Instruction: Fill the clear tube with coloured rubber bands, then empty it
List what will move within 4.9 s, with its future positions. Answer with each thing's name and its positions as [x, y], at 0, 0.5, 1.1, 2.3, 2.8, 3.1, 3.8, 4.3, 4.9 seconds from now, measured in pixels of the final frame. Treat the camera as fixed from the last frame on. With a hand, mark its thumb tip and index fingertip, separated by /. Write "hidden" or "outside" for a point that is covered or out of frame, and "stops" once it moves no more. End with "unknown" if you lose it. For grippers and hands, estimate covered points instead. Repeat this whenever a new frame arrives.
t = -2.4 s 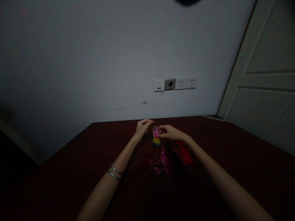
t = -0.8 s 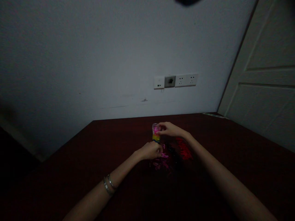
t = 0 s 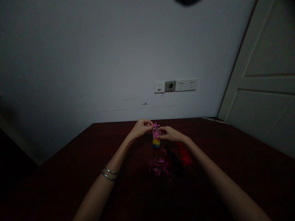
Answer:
bunch of pink rubber bands: [156, 125] [157, 128] [156, 131] hidden hidden hidden hidden hidden hidden
bunch of pink rubber bands: hidden hidden [163, 156] [163, 156] [163, 157] [164, 157] [163, 144] [157, 127] hidden
left hand: [155, 127]/[154, 128] [158, 129]/[156, 130] [156, 130]/[157, 130] [164, 154]/[163, 154] [167, 154]/[164, 152] [166, 152]/[165, 153] [161, 144]/[162, 145] [157, 127]/[156, 127] [154, 129]/[154, 126]

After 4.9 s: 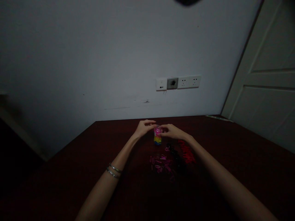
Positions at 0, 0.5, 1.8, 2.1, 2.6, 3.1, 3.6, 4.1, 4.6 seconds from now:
small pinch of pink rubber bands: [167, 149] [167, 149] [167, 149] [164, 148] [165, 148] [164, 146] [159, 126] [159, 127] hidden
left hand: [156, 126]/[156, 123] [158, 132]/[157, 128] stops
right hand: [159, 135]/[157, 132] [164, 136]/[162, 134] [167, 144]/[165, 145] [166, 147]/[164, 148] [167, 149]/[165, 149] [167, 148]/[165, 147] [161, 126]/[162, 127] [160, 127]/[161, 129] [162, 125]/[161, 126]

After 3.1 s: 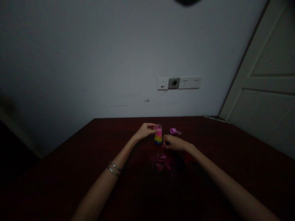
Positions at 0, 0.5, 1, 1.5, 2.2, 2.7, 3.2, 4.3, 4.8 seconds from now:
small pinch of pink rubber bands: [164, 145] [161, 125] [160, 126] hidden hidden hidden hidden hidden hidden
bunch of pink rubber bands: hidden hidden hidden [164, 161] [164, 161] [165, 162] [165, 161] [159, 124] [159, 124]
left hand: [159, 131]/[159, 128] [159, 131]/[159, 128] [159, 131]/[159, 128] [158, 131]/[158, 129] [160, 136]/[160, 134] [161, 141]/[159, 138] stops
right hand: [167, 147]/[165, 146] [162, 125]/[163, 127] [161, 126]/[161, 128] [163, 124]/[162, 125] [172, 149]/[165, 146] [170, 166]/[168, 164] [169, 162]/[167, 165] [159, 124]/[158, 125] [160, 124]/[158, 124]

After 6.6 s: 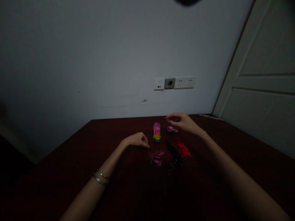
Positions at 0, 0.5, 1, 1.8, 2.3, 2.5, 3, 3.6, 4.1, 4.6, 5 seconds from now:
bunch of pink rubber bands: [156, 160] [157, 161] [157, 159] [157, 157] [153, 133] [154, 123] [157, 121] [158, 125] [157, 126] hidden hidden
left hand: [149, 149]/[148, 147] [160, 170]/[159, 158] [160, 162]/[160, 161] [156, 158]/[157, 158] [152, 133]/[152, 133] [154, 124]/[153, 124] [156, 123]/[156, 122] [157, 125]/[157, 124] [155, 125]/[156, 125] [154, 122]/[155, 124] [151, 119]/[151, 123]
right hand: [170, 123]/[166, 120] [172, 144]/[166, 142] [172, 146]/[166, 144] [171, 147]/[166, 145] [171, 147]/[165, 145] [171, 147]/[165, 146] [161, 137]/[160, 125] [155, 134]/[156, 121] [155, 133]/[154, 123] [156, 134]/[154, 124] [156, 134]/[154, 126]

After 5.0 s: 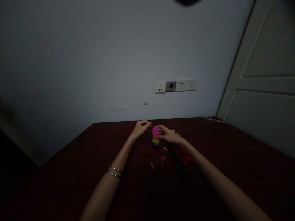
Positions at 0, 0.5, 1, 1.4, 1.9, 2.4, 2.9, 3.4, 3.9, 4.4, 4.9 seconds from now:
light pink rubber band: [165, 149] [165, 149] [165, 148] [164, 146] [157, 125] [155, 128] hidden hidden hidden hidden hidden
small tangle of pink rubber bands: [163, 159] [163, 159] [163, 159] [163, 159] [163, 159] [163, 159] [163, 159] [163, 159] [163, 161] [161, 160] [160, 141]
left hand: [151, 123]/[152, 127] [147, 126]/[148, 128] [145, 132]/[147, 134] [145, 132]/[147, 134] [157, 137]/[158, 127] [159, 137]/[160, 133] [158, 138]/[159, 132] [147, 136]/[149, 129] [143, 135]/[144, 133] [142, 136]/[144, 134] [142, 136]/[143, 135]
right hand: [156, 138]/[155, 130] [168, 141]/[166, 139] [165, 149]/[166, 150] [166, 147]/[164, 148] [158, 123]/[158, 125] [157, 128]/[157, 129] [162, 122]/[161, 124] [167, 150]/[165, 150] [163, 161]/[163, 159] [165, 159]/[164, 161] [164, 141]/[163, 142]

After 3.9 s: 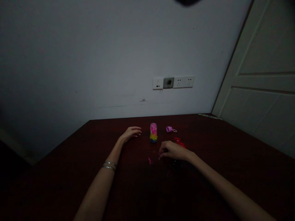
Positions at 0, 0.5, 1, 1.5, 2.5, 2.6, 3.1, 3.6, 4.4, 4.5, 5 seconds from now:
small tangle of pink rubber bands: [160, 157] [158, 156] [158, 137] [156, 123] [152, 124] [152, 125] hidden hidden hidden hidden hidden
left hand: [140, 131]/[141, 129] [140, 133]/[141, 131] [140, 133]/[140, 132] [146, 129]/[146, 124] [156, 132]/[155, 128] [156, 132]/[155, 128] [156, 133]/[154, 124] [144, 122]/[142, 118] [150, 164]/[154, 161] [151, 165]/[154, 163] [152, 164]/[152, 165]
right hand: [161, 156]/[160, 154] [162, 154]/[161, 156] [161, 137]/[161, 138] [159, 123]/[159, 124] [154, 125]/[152, 126] [154, 123]/[152, 125] [161, 121]/[160, 122] [172, 136]/[171, 137] [174, 144]/[172, 145] stops

